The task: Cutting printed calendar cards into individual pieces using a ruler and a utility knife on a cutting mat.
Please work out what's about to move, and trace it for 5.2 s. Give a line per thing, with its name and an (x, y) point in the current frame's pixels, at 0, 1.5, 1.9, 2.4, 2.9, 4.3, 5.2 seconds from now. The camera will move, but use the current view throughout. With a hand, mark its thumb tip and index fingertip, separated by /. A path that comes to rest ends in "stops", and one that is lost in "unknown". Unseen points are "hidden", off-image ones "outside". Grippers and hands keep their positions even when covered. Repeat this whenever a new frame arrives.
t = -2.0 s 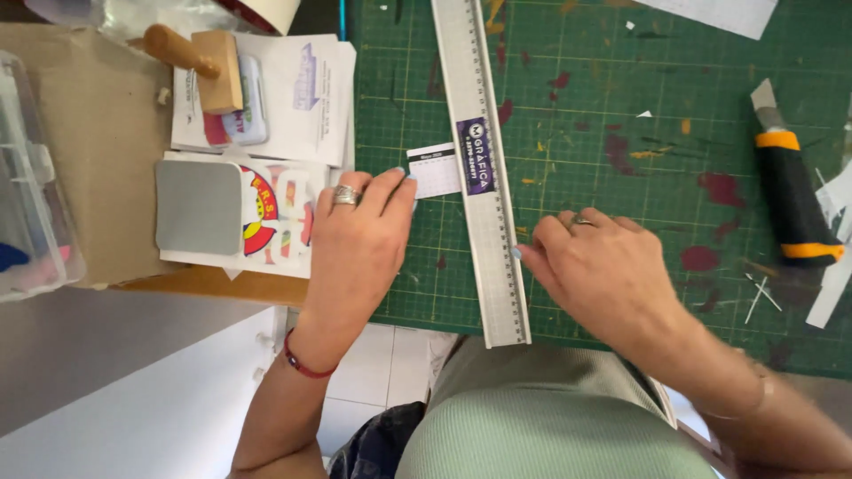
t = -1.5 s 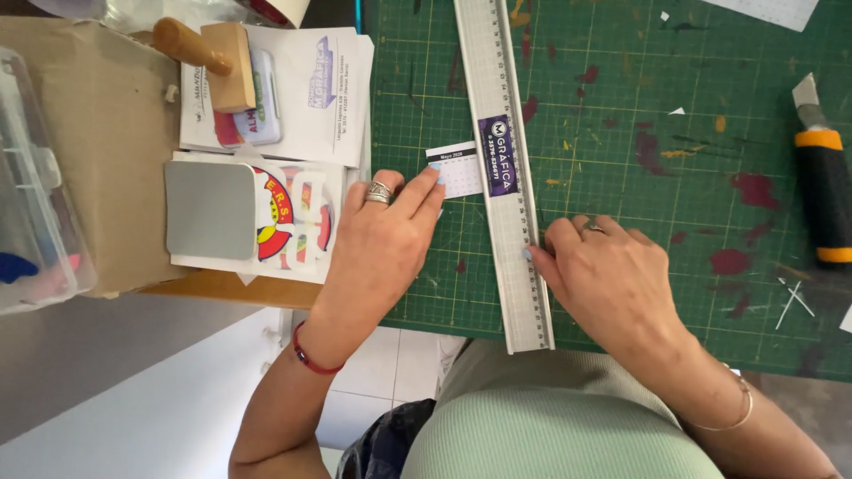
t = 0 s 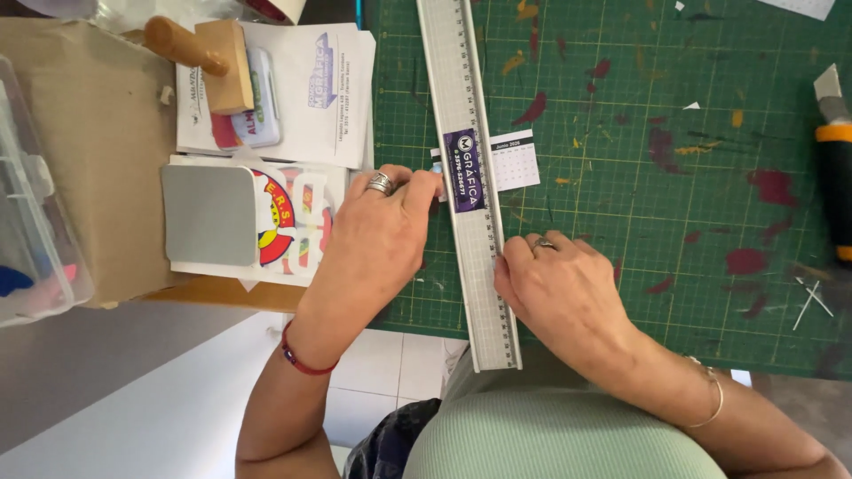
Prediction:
black and orange utility knife: (839, 176) (839, 176) (839, 176) (839, 176) (839, 176) (839, 176) (742, 180)
left hand: (383, 212)/(428, 202) (436, 229)/(452, 200) (432, 230)/(448, 199) (435, 232)/(448, 200) (436, 234)/(447, 200) (478, 227)/(467, 165) (479, 223)/(473, 158)
right hand: (502, 255)/(527, 278) (533, 212)/(504, 183) (532, 211)/(502, 184) (534, 216)/(503, 185) (535, 216)/(507, 185) (530, 216)/(508, 187) (757, 234)/(778, 147)

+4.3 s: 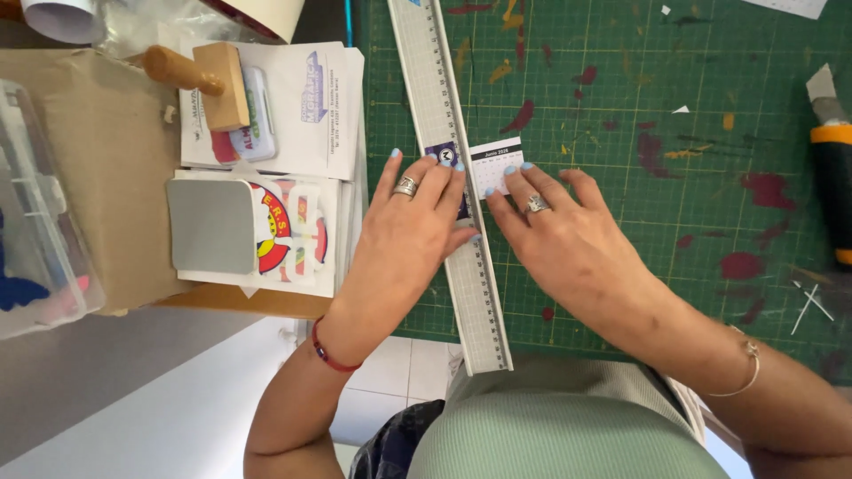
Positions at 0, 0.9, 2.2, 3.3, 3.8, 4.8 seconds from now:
black and orange utility knife: (835, 178) (738, 185) (534, 188) (520, 200) (510, 211) (517, 267)
June calendar card stack: (497, 164) (505, 194) stops
right hand: (520, 222)/(497, 194) (749, 237)/(770, 149) (553, 235)/(516, 171) (536, 233)/(518, 173) (526, 245)/(494, 183) (535, 299)/(508, 239)

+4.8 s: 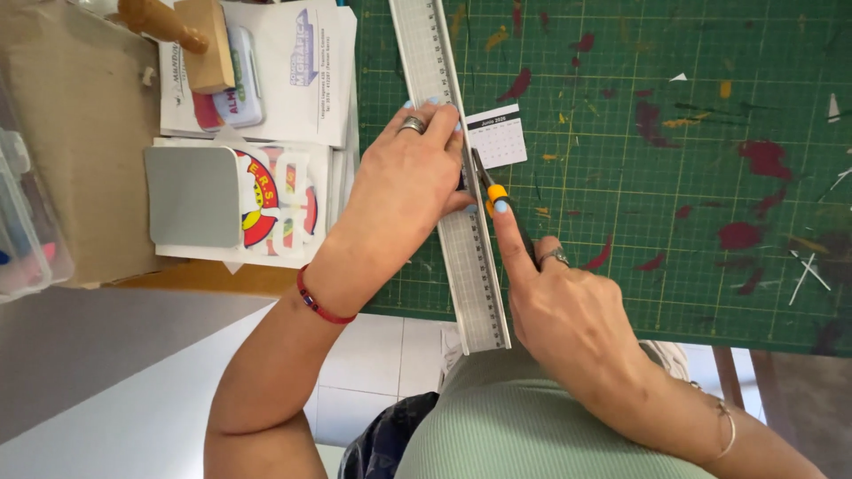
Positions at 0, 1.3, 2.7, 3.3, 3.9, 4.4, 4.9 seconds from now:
metal ruler with purple sticker: (445, 141) (446, 149) (443, 144) (442, 142) (442, 148) (439, 148) (401, 150)
black and orange utility knife: (516, 233) (510, 197) (522, 184) (604, 273) (789, 181) (746, 151) (746, 151)
June calendar card stack: (497, 136) (497, 136) (497, 136) (497, 136) (497, 136) (516, 143) (515, 136)
left hand: (468, 197)/(445, 134) (464, 197)/(445, 139) (465, 199)/(445, 138) (462, 203)/(446, 138) (469, 223)/(417, 162) (493, 249)/(437, 179) (447, 251)/(390, 192)
right hand: (532, 274)/(505, 211) (524, 234)/(496, 170) (522, 220)/(497, 155) (620, 310)/(564, 228) (732, 230)/(732, 154) (517, 175)/(490, 116) (524, 163)/(495, 104)

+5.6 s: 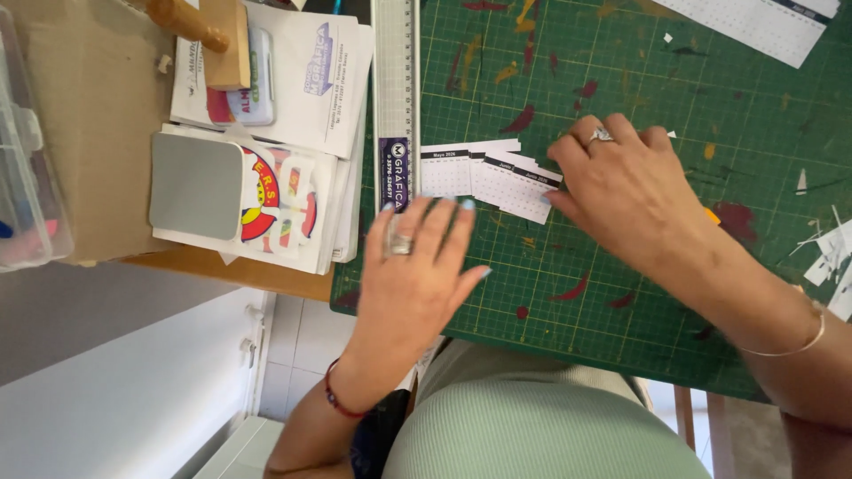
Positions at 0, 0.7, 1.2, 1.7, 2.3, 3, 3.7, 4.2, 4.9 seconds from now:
June calendar card stack: (515, 184) (510, 181) (499, 180) (495, 182) (530, 155) (546, 83) (507, 150) (504, 183) (505, 200)
left hand: (490, 266)/(465, 210) (489, 253)/(469, 188) (504, 264)/(499, 213) (503, 263)/(500, 211) (498, 262)/(488, 214) (498, 255)/(486, 203) (504, 246)/(494, 193) (498, 260)/(489, 216) (497, 261)/(489, 220)
right hand: (554, 198)/(563, 157) (529, 195)/(526, 145) (520, 190)/(504, 148) (516, 192)/(502, 162) (549, 170)/(557, 158) (556, 81)/(576, 83) (520, 151)/(523, 107) (510, 193)/(511, 149) (519, 205)/(527, 178)

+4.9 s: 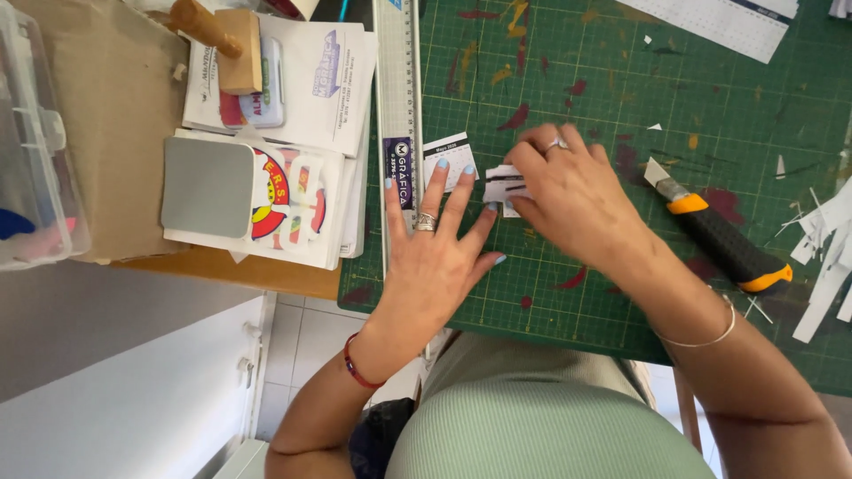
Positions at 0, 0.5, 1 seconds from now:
June calendar card stack: (506, 189) (511, 208) (510, 208)
left hand: (500, 252)/(490, 211) (487, 218)/(481, 218) (491, 228)/(481, 211)
right hand: (518, 198)/(525, 173) (510, 218)/(519, 192) (528, 225)/(530, 184)

